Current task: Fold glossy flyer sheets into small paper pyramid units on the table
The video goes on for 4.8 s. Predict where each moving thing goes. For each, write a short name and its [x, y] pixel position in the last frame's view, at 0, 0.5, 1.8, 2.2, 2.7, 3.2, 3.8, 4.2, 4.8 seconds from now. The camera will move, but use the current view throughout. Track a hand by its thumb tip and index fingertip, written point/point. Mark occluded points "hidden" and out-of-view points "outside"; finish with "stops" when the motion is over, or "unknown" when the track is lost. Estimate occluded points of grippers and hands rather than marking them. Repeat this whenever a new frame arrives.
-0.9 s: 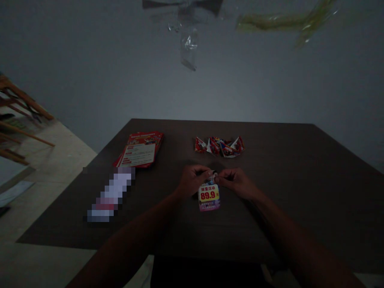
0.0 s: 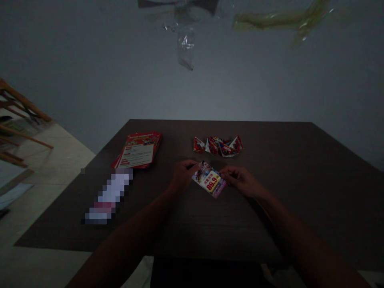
blue and pink glossy flyer: [209, 180] [212, 180] [215, 184] [212, 182] [211, 181] [211, 178] [213, 175] [214, 174] [214, 172]
left hand: [201, 165]/[201, 168] [201, 169]/[200, 170] [206, 182]/[198, 184] [203, 181]/[198, 183] [199, 183]/[198, 182] [201, 182]/[198, 183] [201, 182]/[198, 184] [202, 182]/[199, 184] [206, 180]/[200, 180]
right hand: [220, 176]/[219, 178] [225, 174]/[223, 175] [233, 164]/[231, 161] [211, 203]/[205, 191] [215, 196]/[210, 191] [215, 194]/[212, 191] [216, 180]/[221, 187] [217, 179]/[220, 185] [218, 178]/[221, 184]

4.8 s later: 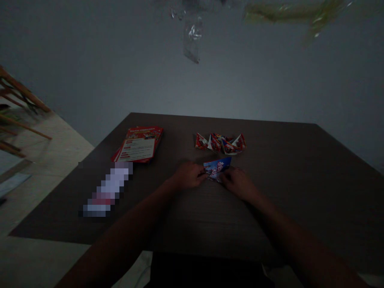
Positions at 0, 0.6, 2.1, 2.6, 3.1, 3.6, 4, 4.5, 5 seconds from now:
right hand: [221, 175]/[223, 182] [221, 174]/[224, 181] [221, 175]/[223, 182] [221, 174]/[224, 181] [221, 174]/[224, 181] [213, 176]/[226, 178] [211, 176]/[227, 177] [214, 178]/[228, 178] [223, 183]/[233, 182]

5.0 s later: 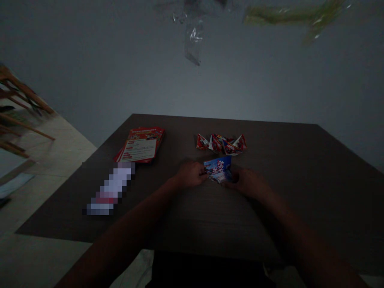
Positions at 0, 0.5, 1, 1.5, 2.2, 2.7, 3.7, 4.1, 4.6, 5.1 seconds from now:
blue and pink glossy flyer: [218, 170] [219, 171] [221, 167] [220, 164] [220, 164] [220, 165] [221, 165] [215, 153] [218, 153] [219, 152]
left hand: [209, 176]/[202, 178] [208, 176]/[202, 177] [210, 174]/[210, 172] [214, 172]/[213, 180] [214, 173]/[212, 180] [213, 176]/[207, 177] [212, 173]/[208, 176] [209, 163]/[208, 167] [212, 164]/[211, 171] [211, 162]/[210, 165]
right hand: [224, 183]/[234, 182] [232, 188]/[238, 184] [225, 175]/[224, 170] [223, 170]/[225, 170] [225, 170]/[236, 168] [225, 170]/[238, 170] [226, 169]/[235, 160] [217, 170]/[219, 172] [215, 169]/[217, 173] [225, 163]/[228, 166]

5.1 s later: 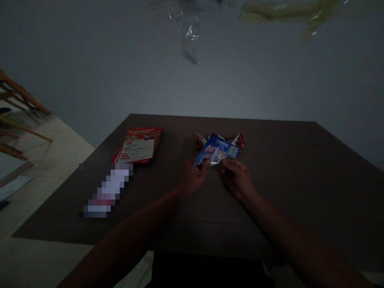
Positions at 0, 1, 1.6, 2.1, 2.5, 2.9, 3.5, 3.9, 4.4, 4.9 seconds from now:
left hand: [208, 161]/[208, 165] [214, 167]/[215, 169] [214, 167]/[215, 170] [214, 167]/[211, 177] [212, 169]/[211, 175] [214, 171]/[215, 168] [215, 170]/[219, 168] [212, 166]/[215, 170] stops
right hand: [223, 162]/[225, 165] [221, 162]/[222, 158] [221, 162]/[222, 159] [221, 162]/[222, 161] [222, 162]/[222, 160] [223, 162]/[222, 161] [221, 162]/[221, 160] [217, 166]/[221, 174] [215, 167]/[218, 172] [221, 162]/[223, 163]

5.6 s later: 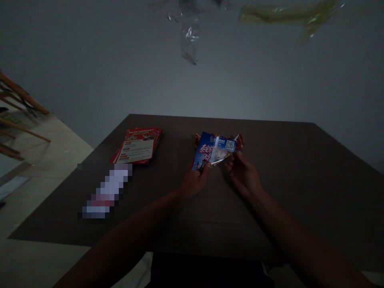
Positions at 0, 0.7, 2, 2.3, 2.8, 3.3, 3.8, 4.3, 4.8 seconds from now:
blue and pink glossy flyer: [212, 150] [223, 157] [221, 156] [224, 172] [224, 181] [224, 179] [228, 164] [225, 156] [223, 155]
left hand: [209, 164]/[209, 171] [217, 172]/[220, 171] [207, 164]/[208, 164] [204, 168]/[212, 162] [214, 177]/[216, 167] [214, 178]/[215, 171] [213, 171]/[212, 173] [211, 165]/[209, 169] [211, 164]/[208, 168]
right hand: [237, 154]/[236, 156] [226, 159]/[229, 155] [230, 162]/[239, 144] [229, 171]/[231, 161] [227, 177]/[225, 169] [225, 181]/[224, 172] [225, 172]/[224, 168] [226, 166]/[225, 165] [227, 164]/[227, 163]

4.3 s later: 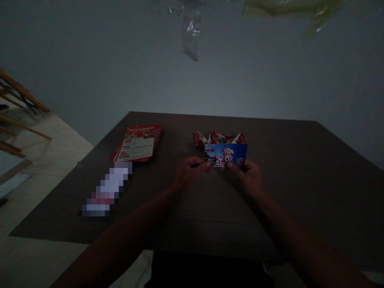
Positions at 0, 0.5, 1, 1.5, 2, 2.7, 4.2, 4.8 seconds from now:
left hand: [211, 164]/[209, 168] [212, 162]/[209, 167] [213, 162]/[208, 167] [214, 164]/[202, 163] [210, 164]/[206, 165] [212, 164]/[208, 170] [217, 163]/[216, 168] [217, 164]/[216, 168]
right hand: [227, 165]/[226, 164] [228, 163]/[228, 161] [228, 162]/[228, 161] [228, 163]/[232, 162] [229, 161]/[236, 163] [230, 160]/[237, 164] [218, 165]/[219, 171] [219, 164]/[219, 171]

